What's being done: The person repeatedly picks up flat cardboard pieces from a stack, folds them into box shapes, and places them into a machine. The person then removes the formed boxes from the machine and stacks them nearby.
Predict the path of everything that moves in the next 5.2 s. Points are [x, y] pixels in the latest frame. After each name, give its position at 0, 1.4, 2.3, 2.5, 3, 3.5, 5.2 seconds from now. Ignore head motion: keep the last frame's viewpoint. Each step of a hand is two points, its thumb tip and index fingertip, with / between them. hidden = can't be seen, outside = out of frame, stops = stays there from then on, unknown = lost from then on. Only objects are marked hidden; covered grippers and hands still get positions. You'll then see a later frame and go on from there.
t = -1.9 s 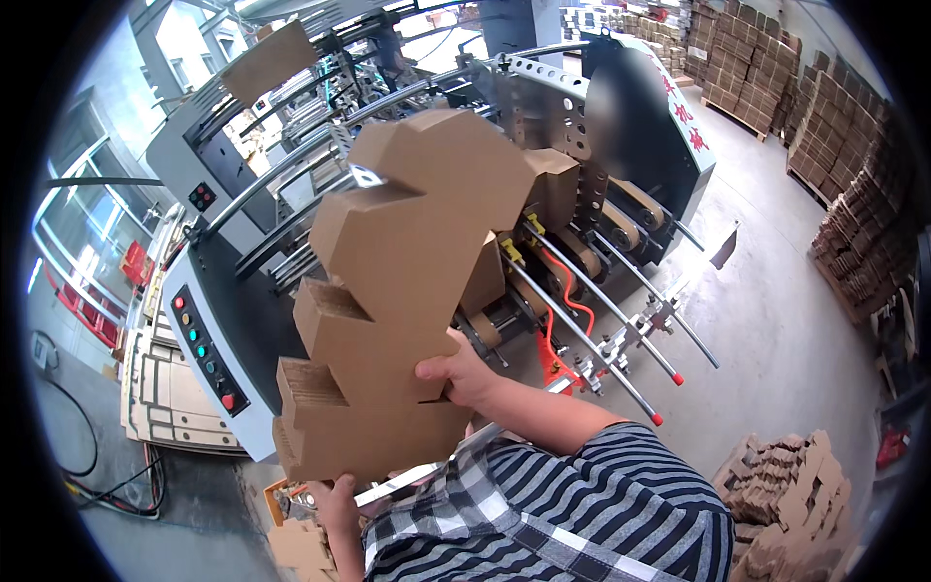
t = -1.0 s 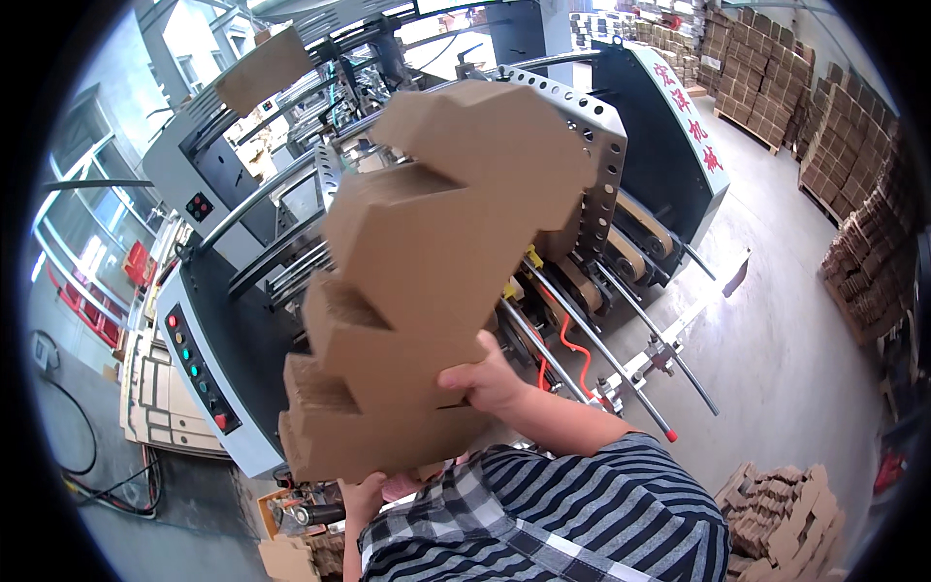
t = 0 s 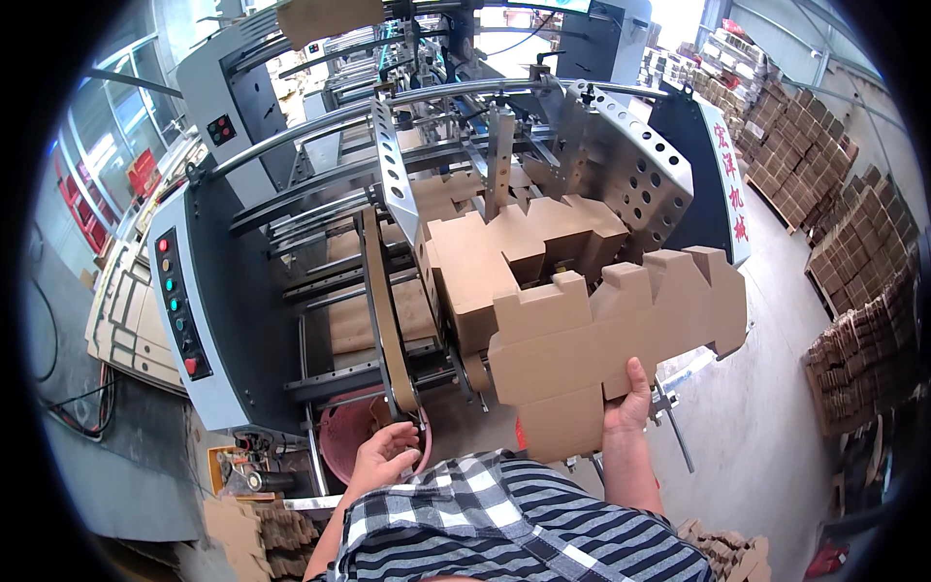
bundle of flat brown die-cut cardboard blanks: [611, 335] [538, 209] [555, 259] [554, 251] [548, 251] [530, 223] [522, 213]
left hand: [415, 454]/[411, 426] [425, 459]/[421, 434] [424, 463]/[422, 438] stops
right hand: [634, 359]/[623, 345] [550, 208]/[552, 212] [580, 256]/[579, 254] [573, 249]/[574, 250] [570, 253]/[572, 251] [544, 218]/[547, 222] [558, 212]/[557, 215]

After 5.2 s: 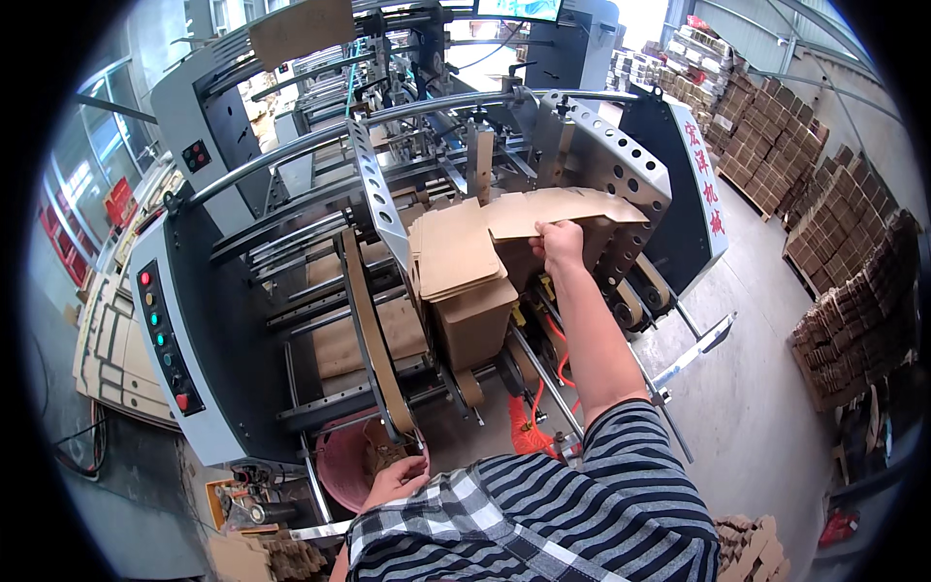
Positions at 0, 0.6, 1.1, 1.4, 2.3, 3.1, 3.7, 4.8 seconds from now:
right hand: [537, 223]/[535, 226] [559, 245]/[565, 254] [578, 249]/[580, 244] [560, 251]/[560, 250] [518, 280]/[521, 282] [586, 270]/[587, 268] [590, 260]/[590, 260] [523, 271]/[528, 271]

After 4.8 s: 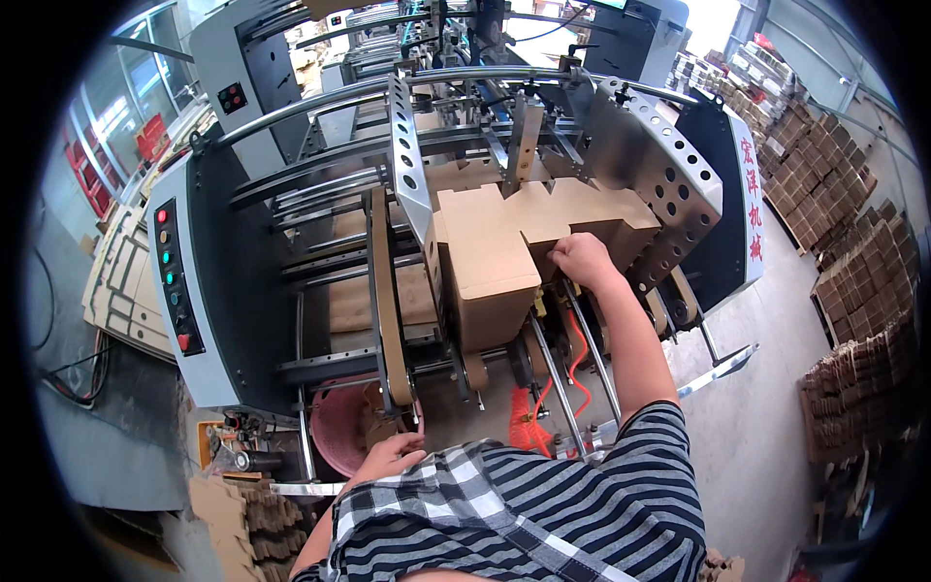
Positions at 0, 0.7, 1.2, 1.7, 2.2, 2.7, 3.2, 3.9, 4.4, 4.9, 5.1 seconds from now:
left hand: [422, 455]/[421, 437] [423, 455]/[422, 436] [422, 454]/[422, 436] [420, 453]/[420, 437] [414, 453]/[417, 439] [416, 452]/[418, 439] [421, 450]/[423, 438] [427, 450]/[426, 435] [413, 462]/[411, 450] [354, 503]/[340, 488] [346, 502]/[326, 477]
right hand: [555, 258]/[560, 259] [511, 308]/[518, 308] [498, 308]/[506, 313] [505, 317]/[512, 321] [546, 300]/[543, 298] [580, 275]/[579, 273] [623, 265]/[622, 264] [625, 247]/[627, 245] [389, 403]/[380, 395] [495, 460]/[496, 445] [498, 461]/[499, 452]

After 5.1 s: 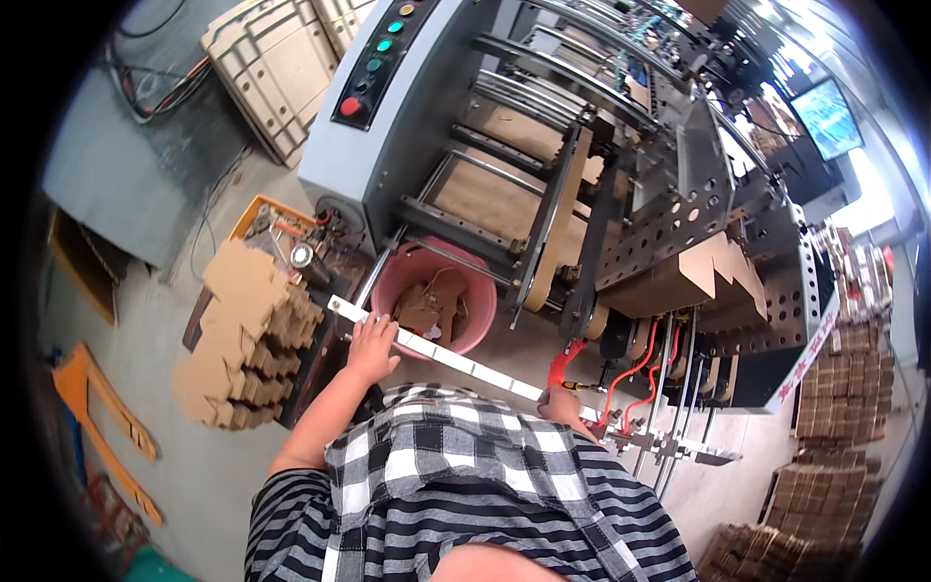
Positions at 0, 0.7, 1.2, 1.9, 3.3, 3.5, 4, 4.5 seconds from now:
left hand: [396, 360]/[395, 325] [384, 341]/[388, 325] [384, 337]/[388, 322] [387, 335]/[396, 320] [394, 332]/[404, 309] [395, 338]/[409, 313] [402, 346]/[417, 309] [401, 335]/[404, 330]

